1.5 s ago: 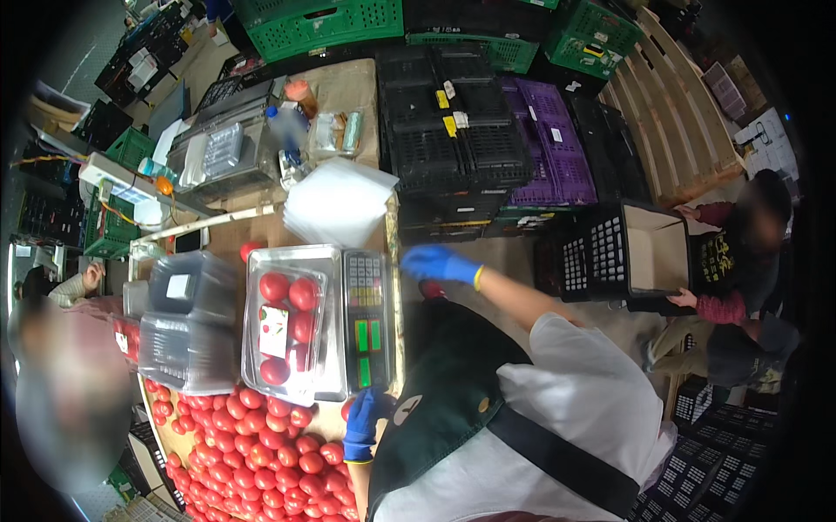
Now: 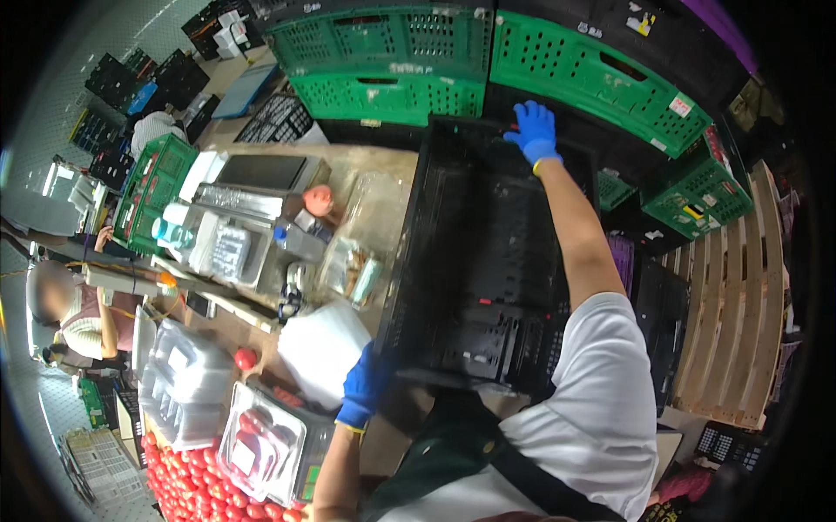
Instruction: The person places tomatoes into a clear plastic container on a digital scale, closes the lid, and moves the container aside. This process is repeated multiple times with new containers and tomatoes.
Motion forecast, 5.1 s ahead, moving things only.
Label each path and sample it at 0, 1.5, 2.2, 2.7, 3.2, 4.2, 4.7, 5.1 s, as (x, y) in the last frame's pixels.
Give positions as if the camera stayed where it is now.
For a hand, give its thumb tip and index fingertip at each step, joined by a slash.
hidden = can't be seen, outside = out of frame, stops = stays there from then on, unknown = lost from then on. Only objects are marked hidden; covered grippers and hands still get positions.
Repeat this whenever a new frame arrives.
black plastic crate: (486, 254) (428, 324) stops
filled clear tomato container: (261, 444) (388, 329) (457, 236) stops
clear clamshell container: (186, 372) (186, 372) (186, 372) (183, 384) (188, 413) (270, 437) (256, 439) (256, 439)
white liner sheet: (324, 350) (324, 350) (324, 350) (324, 350) (324, 350) (314, 359) (308, 364) (327, 352)
red tomato: (244, 358) (244, 358) (244, 358) (244, 358) (244, 358) (252, 342) (273, 501) (273, 509)
left hand: (387, 361)/(375, 344) (352, 485)/(342, 468) (330, 447)/(322, 435) (309, 518)/(300, 509) (244, 503)/(222, 495) (308, 489)/(301, 480) (250, 500)/(260, 482) (253, 518)/(254, 501)
right hand: (502, 135)/(510, 120) (444, 348)/(406, 325) (298, 247)/(288, 230) (190, 418)/(192, 412) (205, 454)/(201, 452) (253, 354)/(247, 343) (293, 379)/(288, 363) (323, 351)/(323, 344)

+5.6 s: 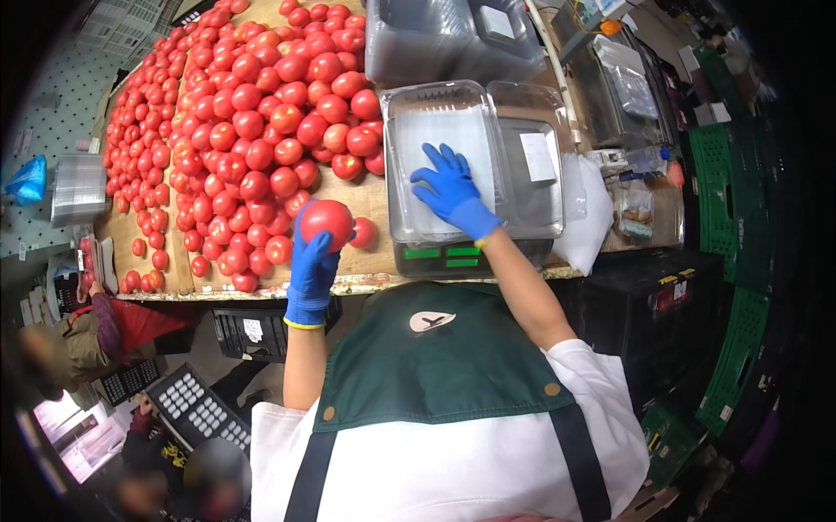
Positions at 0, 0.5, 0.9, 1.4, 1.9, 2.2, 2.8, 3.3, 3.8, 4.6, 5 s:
red tomato: (325, 224) (443, 200) (424, 213) stops
red tomato: (362, 232) (362, 232) (362, 232) (450, 220) (470, 212) stops
red tomato: (313, 238) (313, 238) (313, 238) (336, 233) (356, 259) (355, 253) (352, 240) (350, 230) stops
red tomato: (278, 249) (278, 249) (278, 249) (278, 249) (278, 249) (284, 247) (302, 252) (428, 162) (422, 176) stops
red tomato: hidden (298, 205) (298, 205) (298, 205) (298, 205) (298, 205) (323, 223) (477, 172) (461, 175) stops
red tomato: hidden hidden hidden hidden hidden hidden hidden (277, 183) (252, 197) (426, 141) (418, 139)
red tomato: hidden hidden hidden hidden hidden hidden hidden (365, 163) (383, 159) (464, 135) (460, 139)
left hand: (323, 234)/(324, 207) (454, 221)/(441, 177) (310, 239)/(304, 227) (322, 224)/(341, 220) (344, 248)/(355, 238) (306, 243)/(278, 234) (286, 250)/(297, 233) (448, 175)/(432, 144) (281, 193)/(258, 183) (445, 143)/(441, 110) (305, 226)/(294, 215)
right hand: (420, 192)/(419, 179) (469, 168)/(462, 142) (370, 256)/(358, 239) (429, 242)/(436, 201) (348, 272)/(332, 242) (322, 221)/(316, 206) (316, 211)/(311, 203) (473, 180)/(484, 152) (365, 147)/(357, 127) (464, 144)/(482, 113) (465, 198)/(466, 175)

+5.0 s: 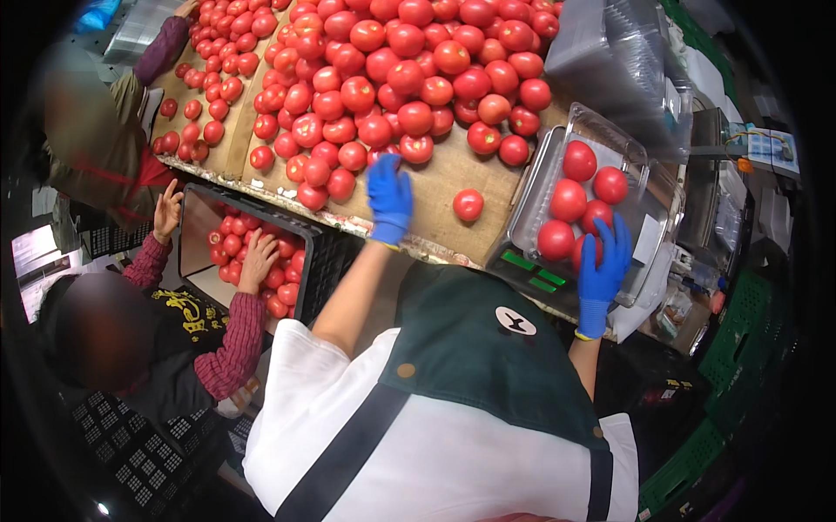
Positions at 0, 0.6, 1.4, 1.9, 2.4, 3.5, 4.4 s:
clear clamshell container: (601, 202) (601, 202) (601, 202) (601, 202) (610, 208) (592, 208) (635, 412)
left hand: (413, 173)/(407, 156) (461, 207)/(461, 183) (596, 154)/(625, 141) (421, 78)/(426, 65) (571, 118)/(567, 107) (539, 148)/(541, 139) (625, 310)/(628, 303)
right hand: (588, 236)/(600, 218) (596, 234)/(598, 218) (628, 282)/(634, 268) (591, 317)/(576, 312) (639, 276)/(639, 271) (620, 275)/(621, 268) (632, 435)/(635, 430)

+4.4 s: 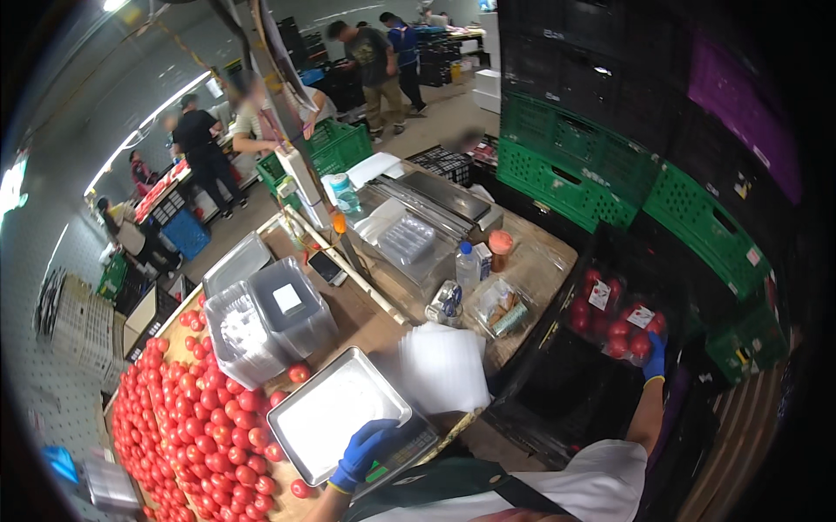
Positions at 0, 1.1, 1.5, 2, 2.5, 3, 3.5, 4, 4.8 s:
clear clamshell container: (635, 331) (620, 350) stops
clear clamshell container: (268, 313) (274, 313) (281, 347) (351, 399) (326, 412) stops
white liner sheet: (441, 368) (441, 368) (441, 368) (441, 368) (338, 407) (315, 413) (307, 425) stops
red tomato: hidden hidden hidden hidden hidden hidden hidden (325, 484) (365, 438)
red tomato: hidden hidden hidden hidden hidden hidden hidden (287, 471) (285, 450)
left hand: (389, 435)/(397, 424) (274, 516)/(277, 509) (296, 465)/(273, 445) (350, 471)/(343, 458) (272, 492)/(265, 484) outside (268, 482)/(249, 481) (292, 495)/(280, 489) (301, 453)/(278, 440)
right hand: (657, 337)/(657, 327) (269, 342)/(273, 338) (288, 405)/(287, 397) (446, 380)/(448, 372) (349, 416)/(346, 407) (333, 445)/(326, 424) (264, 479)/(249, 467) (325, 491)/(312, 475) (347, 455)/(339, 432)

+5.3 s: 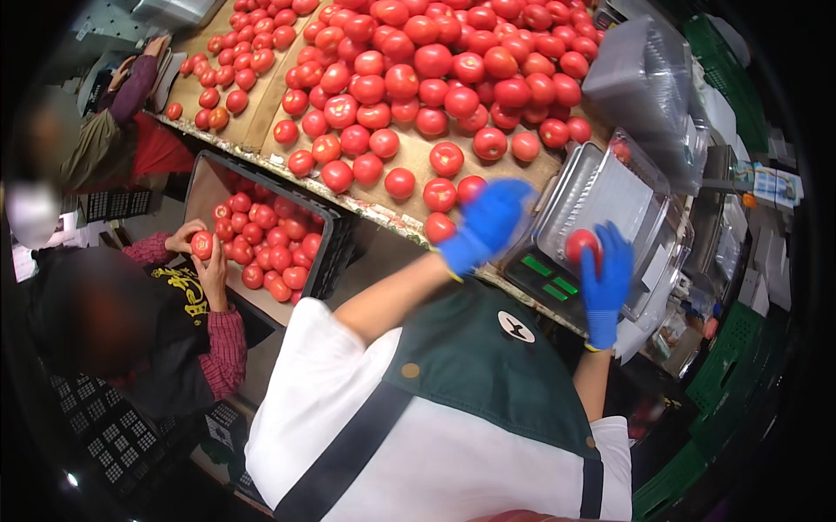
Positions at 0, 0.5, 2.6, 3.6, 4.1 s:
red tomato: (583, 247) (611, 261) stops
red tomato: (563, 208) (580, 249) stops
red tomato: (384, 142) (388, 141) (628, 232) stops
red tomato: (400, 183) (397, 179) (583, 217) stops
red tomato: hidden hidden (542, 267) (630, 209) (630, 209)
red tomato: hidden hidden (458, 104) (614, 195) (614, 195)
left hand: (516, 217)/(525, 199) (419, 197)/(410, 172) (455, 85)/(473, 90) (592, 182)/(590, 145) (585, 182)/(583, 151)
right hand: (579, 251)/(592, 228) (385, 159)/(379, 136) (547, 270)/(550, 242) (609, 168)/(609, 159) (617, 175)/(622, 167)

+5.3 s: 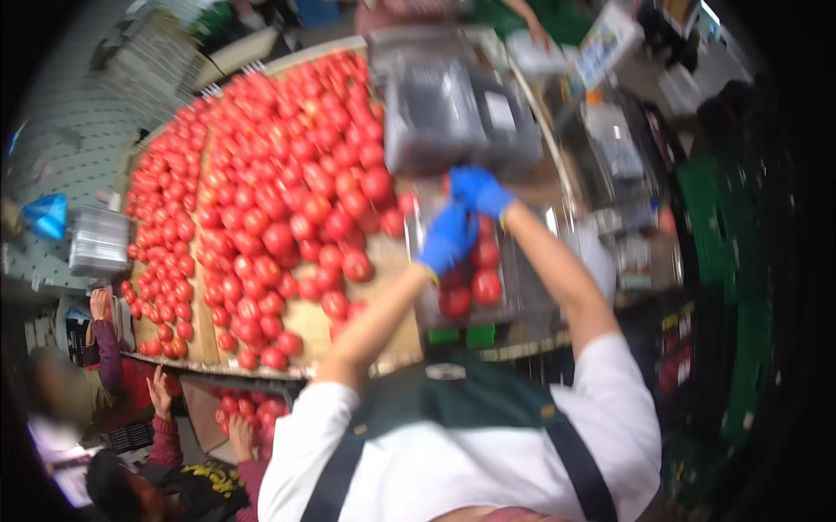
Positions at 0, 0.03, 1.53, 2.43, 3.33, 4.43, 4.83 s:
red tomato: (486, 287) (486, 287) (486, 287) (486, 287) (486, 287) (486, 287) (532, 286)
red tomato: (455, 300) (455, 300) (455, 300) (455, 300) (455, 300) (455, 300) (505, 280)
red tomato: (452, 274) (452, 274) (452, 274) (452, 274) (452, 274) (452, 274) (478, 266)
red tomato: hidden hidden hidden (403, 268) (438, 221) (438, 221) (446, 269)
red tomato: hidden hidden hidden hidden (368, 234) (478, 205) (445, 229)
left hand: (472, 224)/(468, 213) (471, 223)/(469, 210) (311, 307)/(303, 295) (386, 273)/(395, 256) (392, 237)/(357, 223) (405, 185)/(405, 171) (404, 256)/(408, 269)
right hand: (452, 203)/(454, 197) (449, 202)/(452, 195) (364, 280)/(342, 275) (394, 295)/(386, 263) (575, 235)/(579, 220) (532, 312)/(521, 309) (562, 271)/(555, 253)

